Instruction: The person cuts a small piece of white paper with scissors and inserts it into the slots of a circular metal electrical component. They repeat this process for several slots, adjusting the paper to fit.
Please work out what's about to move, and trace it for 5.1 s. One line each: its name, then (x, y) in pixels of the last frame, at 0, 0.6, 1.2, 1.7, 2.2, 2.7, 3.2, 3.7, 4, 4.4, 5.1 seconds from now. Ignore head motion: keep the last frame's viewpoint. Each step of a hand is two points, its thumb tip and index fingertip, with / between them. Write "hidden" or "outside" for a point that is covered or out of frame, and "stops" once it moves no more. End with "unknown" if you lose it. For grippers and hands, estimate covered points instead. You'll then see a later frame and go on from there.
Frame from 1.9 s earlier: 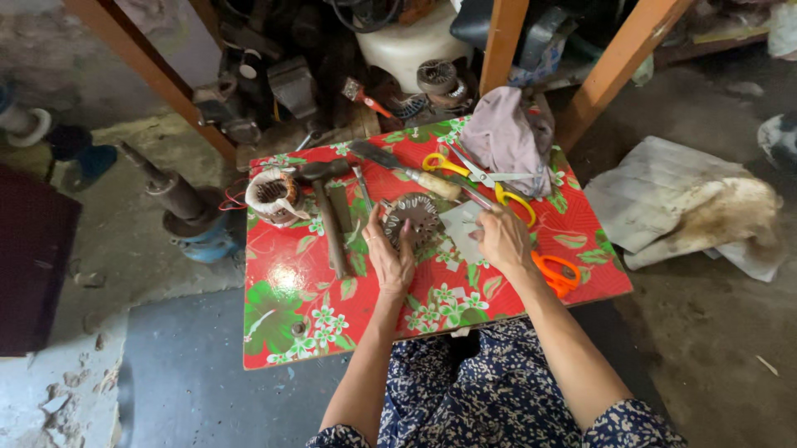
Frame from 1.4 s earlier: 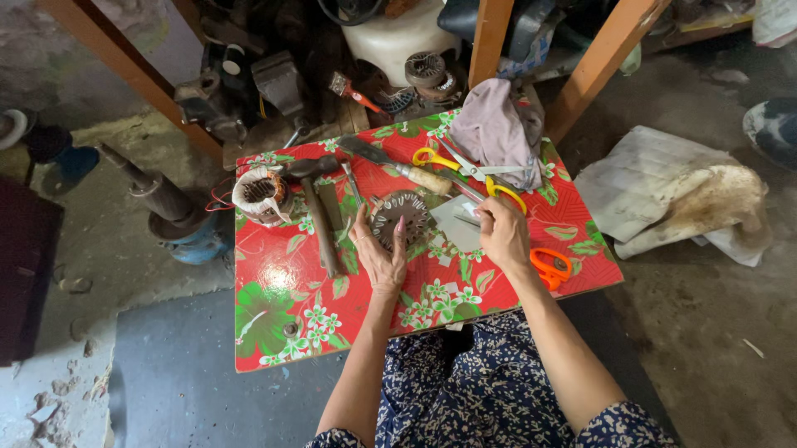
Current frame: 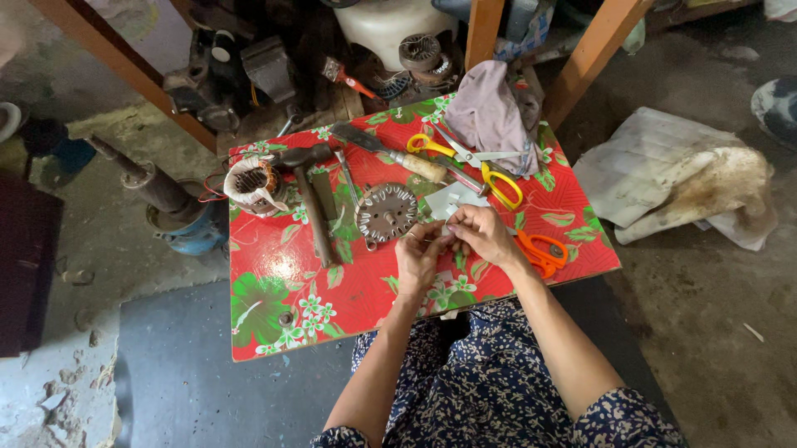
small white paper piece: (446, 230) (440, 236) (410, 213) (394, 189) (385, 189) (383, 191) hidden hidden hidden hidden hidden
left hand: (447, 236)/(445, 225) (441, 234)/(442, 234) (378, 226)/(339, 211) (386, 203)/(362, 186) (385, 208)/(358, 189) (385, 211)/(361, 191) stops
right hand: (451, 227)/(450, 231) (447, 244)/(443, 240) (412, 216)/(413, 214) (394, 188)/(396, 185) (388, 190)/(391, 187) (385, 185)/(389, 186) (385, 182)/(390, 184) (386, 182)/(388, 183) (384, 186)/(386, 184) (385, 188)/(387, 187) (386, 198)/(372, 182)

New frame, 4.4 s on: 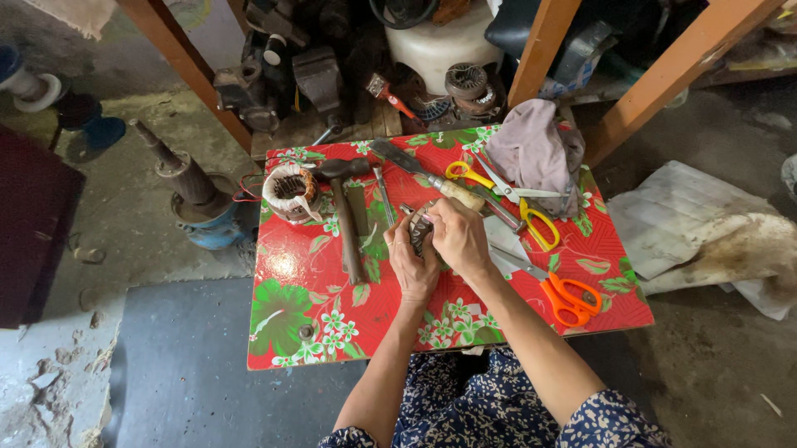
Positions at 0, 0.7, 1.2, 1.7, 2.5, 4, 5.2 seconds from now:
right hand: (433, 213)/(436, 213) (433, 224)/(421, 206) (429, 223)/(419, 200) (428, 223)/(416, 193) (430, 219)/(410, 183) (432, 221)/(409, 184) (436, 219)/(438, 208)

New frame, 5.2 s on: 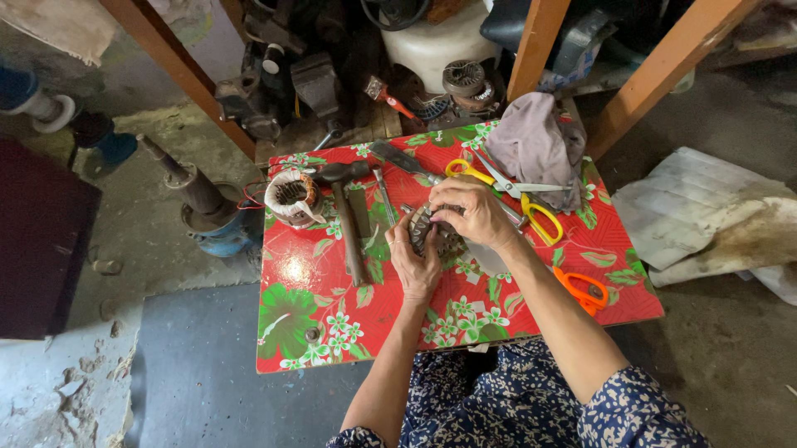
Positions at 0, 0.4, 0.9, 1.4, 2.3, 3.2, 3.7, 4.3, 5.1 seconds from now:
left hand: (430, 231)/(411, 213) (431, 230)/(413, 214) (426, 239)/(415, 199) (436, 232)/(421, 173) (429, 227)/(414, 188) (438, 220)/(432, 210) (443, 225)/(426, 207) (434, 227)/(420, 219) (436, 231)/(413, 215)
right hand: (434, 216)/(435, 205) (457, 198)/(460, 190) (491, 227)/(489, 212) (487, 227)/(488, 211) (494, 223)/(499, 201) (492, 223)/(497, 203) (492, 220)/(495, 202) (487, 223)/(488, 204) (430, 219)/(439, 224)

